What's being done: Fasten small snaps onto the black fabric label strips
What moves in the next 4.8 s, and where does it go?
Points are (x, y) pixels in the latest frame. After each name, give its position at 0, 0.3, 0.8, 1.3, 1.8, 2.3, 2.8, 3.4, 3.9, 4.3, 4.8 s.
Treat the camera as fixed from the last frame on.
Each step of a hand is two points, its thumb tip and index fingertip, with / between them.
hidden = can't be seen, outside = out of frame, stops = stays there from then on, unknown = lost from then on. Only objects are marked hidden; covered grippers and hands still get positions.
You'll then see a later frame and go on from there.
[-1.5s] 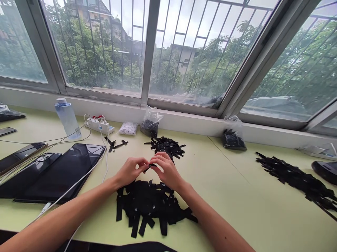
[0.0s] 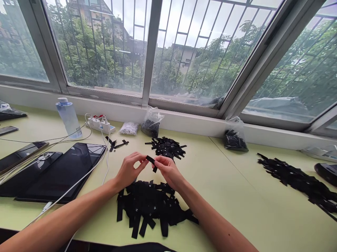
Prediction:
left hand: (148, 162)/(149, 163) (150, 166)/(153, 165) (149, 165)/(152, 164) (150, 164)/(151, 164) (150, 165)/(152, 167) (150, 167)/(152, 170) (150, 167)/(152, 169) (150, 167)/(152, 170) (152, 168)/(153, 169) (151, 167)/(151, 171) (151, 167)/(150, 171)
right hand: (155, 162)/(153, 165) (153, 163)/(151, 166) (152, 162)/(151, 163) (154, 164)/(150, 163) (154, 167)/(150, 165) stops

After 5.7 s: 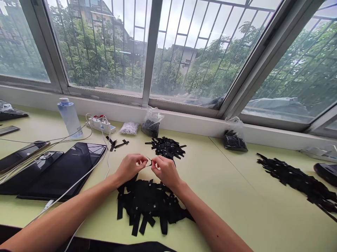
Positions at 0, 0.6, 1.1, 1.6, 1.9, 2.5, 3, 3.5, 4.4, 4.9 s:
left hand: (146, 162)/(148, 165) (145, 163)/(148, 164) (145, 163)/(145, 165) (145, 163)/(147, 164) (144, 163)/(146, 165) (148, 164)/(151, 160) (148, 161)/(152, 161) (144, 155)/(149, 153) stops
right hand: (155, 163)/(153, 165) (155, 164)/(155, 169) (157, 164)/(156, 167) (154, 167)/(151, 168) (154, 164)/(151, 167) (157, 156)/(155, 158) (158, 155)/(152, 157) (153, 162)/(151, 163) (156, 165)/(153, 165) (156, 166)/(154, 168)

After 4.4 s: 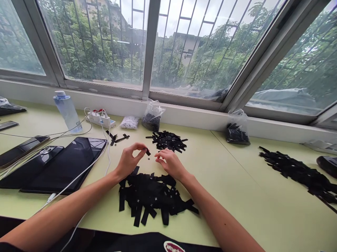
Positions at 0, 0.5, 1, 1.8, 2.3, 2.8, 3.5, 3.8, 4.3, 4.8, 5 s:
black fabric label strip: (148, 152) (147, 152) (150, 154) (152, 157) (150, 157) (151, 156) (150, 156) (154, 156) (158, 155) (159, 158) (160, 158)
left hand: (146, 150)/(148, 149) (147, 151)/(148, 149) (151, 154)/(153, 153) (152, 155)/(154, 162) (152, 157)/(155, 155) (151, 157)/(153, 156) (150, 156)/(153, 154) (150, 154)/(152, 153) (149, 160)/(150, 162) (148, 160)/(147, 160) (149, 159)/(147, 161)
right hand: (157, 159)/(155, 158) (157, 160)/(156, 162) (157, 156)/(154, 156) (156, 159)/(151, 159) (153, 157)/(151, 155) (152, 156)/(151, 161) (152, 155)/(147, 155) (155, 153)/(153, 154) (157, 152)/(158, 156) (159, 152)/(159, 157) (160, 152)/(159, 157)

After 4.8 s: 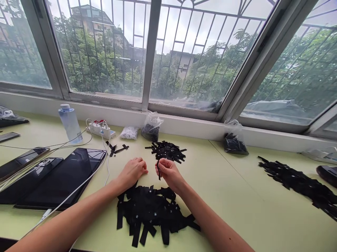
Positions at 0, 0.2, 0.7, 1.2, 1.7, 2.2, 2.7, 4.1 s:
black fabric label strip: (158, 169) (159, 170) (152, 167) (149, 172) (152, 171) (150, 170) (147, 169) (153, 169)
left hand: (147, 171)/(146, 172) (148, 171)/(146, 173) (149, 163)/(148, 164) (151, 167)/(150, 166) (151, 170)/(152, 166) (149, 169)/(152, 167) (146, 167)/(151, 166) (150, 168)/(152, 167)
right hand: (158, 164)/(158, 168) (159, 164)/(158, 168) (152, 167)/(152, 171) (154, 168)/(149, 169) (156, 170)/(152, 168) (156, 169)/(152, 168) (157, 169)/(151, 168) (154, 168)/(151, 168)

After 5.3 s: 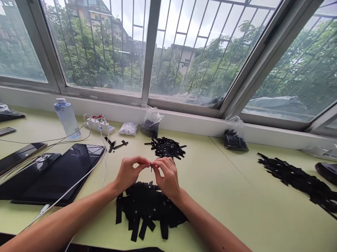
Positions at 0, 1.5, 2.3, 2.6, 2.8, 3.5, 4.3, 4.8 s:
right hand: (154, 165)/(151, 166) (158, 178)/(155, 180) (158, 163)/(154, 163) (160, 160)/(157, 155) (155, 164)/(152, 162) (153, 165)/(148, 163) (153, 166)/(149, 165) (153, 167)/(148, 166)

